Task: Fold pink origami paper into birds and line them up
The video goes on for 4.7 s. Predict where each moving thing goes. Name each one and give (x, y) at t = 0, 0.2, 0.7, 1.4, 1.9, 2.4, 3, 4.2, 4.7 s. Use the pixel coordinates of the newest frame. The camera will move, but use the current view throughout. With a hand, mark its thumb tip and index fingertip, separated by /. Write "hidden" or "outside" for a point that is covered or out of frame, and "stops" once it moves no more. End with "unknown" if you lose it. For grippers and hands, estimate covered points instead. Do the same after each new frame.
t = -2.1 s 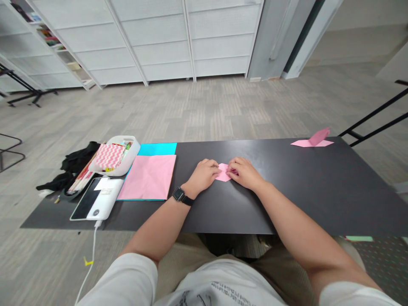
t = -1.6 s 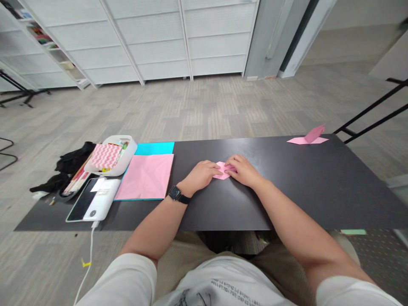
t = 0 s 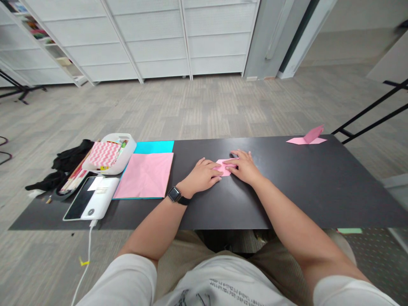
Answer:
left hand: (220, 178)/(224, 176) (218, 179)/(221, 178) (217, 172)/(221, 170) (217, 172)/(219, 173) (220, 170)/(219, 172) (219, 168)/(220, 166) (221, 166)/(220, 167) stops

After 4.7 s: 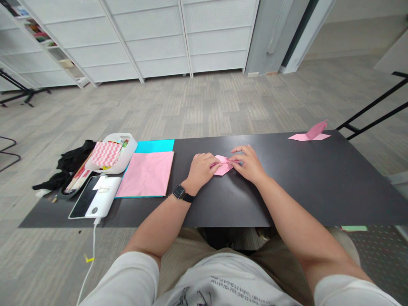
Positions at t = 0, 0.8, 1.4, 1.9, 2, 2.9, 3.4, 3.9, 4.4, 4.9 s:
pink folded origami paper: (223, 165) (219, 150) (223, 152) (224, 149) (227, 150) (225, 165) stops
left hand: (222, 164)/(219, 166) (209, 155)/(210, 155) (220, 160)/(217, 159) (223, 163)/(221, 157) (225, 165)/(222, 159) (224, 165)/(221, 164) (221, 164)/(221, 165) (211, 168)/(225, 168) (222, 176)/(224, 171) (220, 171)/(220, 170)
right hand: (230, 161)/(228, 163) (243, 150)/(243, 143) (226, 164)/(225, 159) (231, 160)/(227, 159) (232, 159)/(228, 155) (229, 164)/(223, 165) (232, 162)/(225, 163) (234, 165)/(225, 167) (226, 172)/(224, 172) (227, 173)/(227, 174)

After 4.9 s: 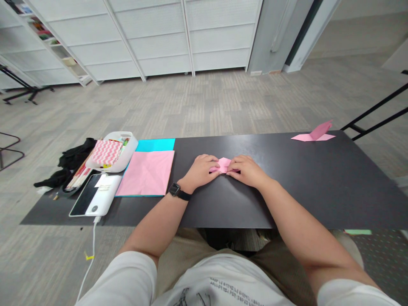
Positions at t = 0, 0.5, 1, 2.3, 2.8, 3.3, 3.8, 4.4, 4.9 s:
right hand: (228, 173)/(228, 174) (228, 168)/(230, 170) (228, 168)/(229, 169) (232, 168)/(232, 166) (233, 169)/(233, 157) (236, 169)/(231, 161) (231, 174)/(226, 175) (232, 171)/(226, 171) (229, 172)/(227, 173)

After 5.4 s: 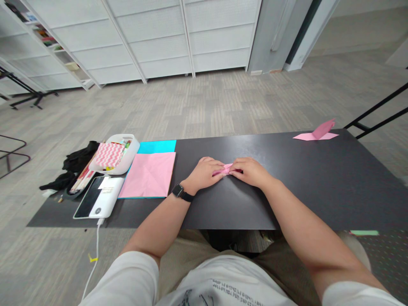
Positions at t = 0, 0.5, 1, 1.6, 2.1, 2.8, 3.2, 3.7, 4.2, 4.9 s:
left hand: (225, 174)/(228, 172) (224, 172)/(226, 172) (222, 171)/(227, 171) (224, 172)/(226, 171) (227, 173)/(225, 170) (224, 173)/(225, 169) (225, 173)/(225, 169) (219, 173)/(219, 167) (214, 174)/(215, 167) (224, 175)/(225, 173)
right hand: (231, 172)/(229, 175) (231, 171)/(230, 173) (231, 170)/(230, 172) (229, 171)/(227, 166) (228, 171)/(226, 166) (236, 171)/(231, 164) (232, 168)/(228, 162) (231, 172)/(227, 165) stops

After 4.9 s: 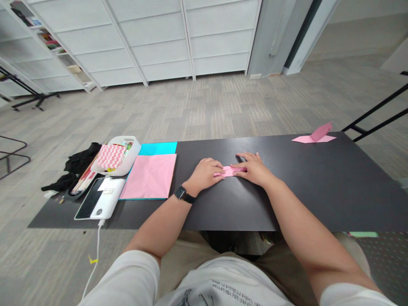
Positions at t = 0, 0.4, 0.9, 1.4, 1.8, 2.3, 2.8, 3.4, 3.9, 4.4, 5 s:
pink folded origami paper: (228, 171) (229, 171) (229, 172) (228, 171) (228, 171) (227, 168) (218, 158) (224, 163) (228, 164) stops
left hand: (225, 177)/(225, 174) (223, 175)/(225, 177) (224, 176)/(225, 177) (223, 171)/(225, 174) (223, 168)/(226, 167) (225, 169)/(224, 169) (218, 160)/(216, 162) (224, 166)/(222, 165) (226, 168)/(227, 164) (228, 167)/(227, 167) (229, 169)/(225, 171)
right hand: (234, 173)/(230, 167) (234, 168)/(230, 166) (232, 168)/(231, 168) (233, 168)/(231, 169) (231, 167)/(231, 169) (229, 167)/(229, 168) (229, 166)/(233, 156) (229, 166)/(224, 162) (231, 165)/(226, 165) (231, 165)/(230, 166) (230, 167)/(228, 168)

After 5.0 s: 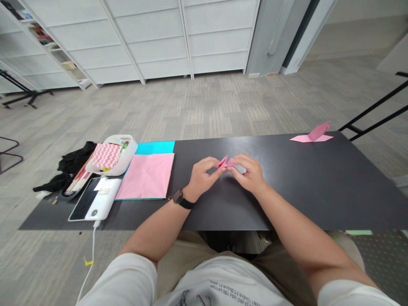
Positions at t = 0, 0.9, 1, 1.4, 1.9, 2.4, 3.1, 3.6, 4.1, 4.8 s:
pink folded origami paper: (226, 164) (229, 163) (229, 163) (228, 166) (230, 169) (229, 171) (229, 174) (222, 164) (228, 163) (229, 165)
left hand: (227, 168)/(223, 171) (228, 169)/(221, 174) (227, 169)/(221, 174) (228, 170)/(222, 174) (232, 172)/(224, 177) (232, 173)/(225, 177) (232, 175)/(224, 178) (223, 163)/(220, 160) (219, 168)/(227, 164) (220, 171)/(228, 165)
right hand: (228, 167)/(226, 168) (225, 168)/(229, 170) (226, 168)/(229, 170) (225, 167)/(229, 170) (226, 161)/(227, 165) (230, 155)/(228, 159) (247, 145)/(241, 146) (223, 165)/(227, 168) (228, 162)/(232, 163) (229, 160)/(233, 164)

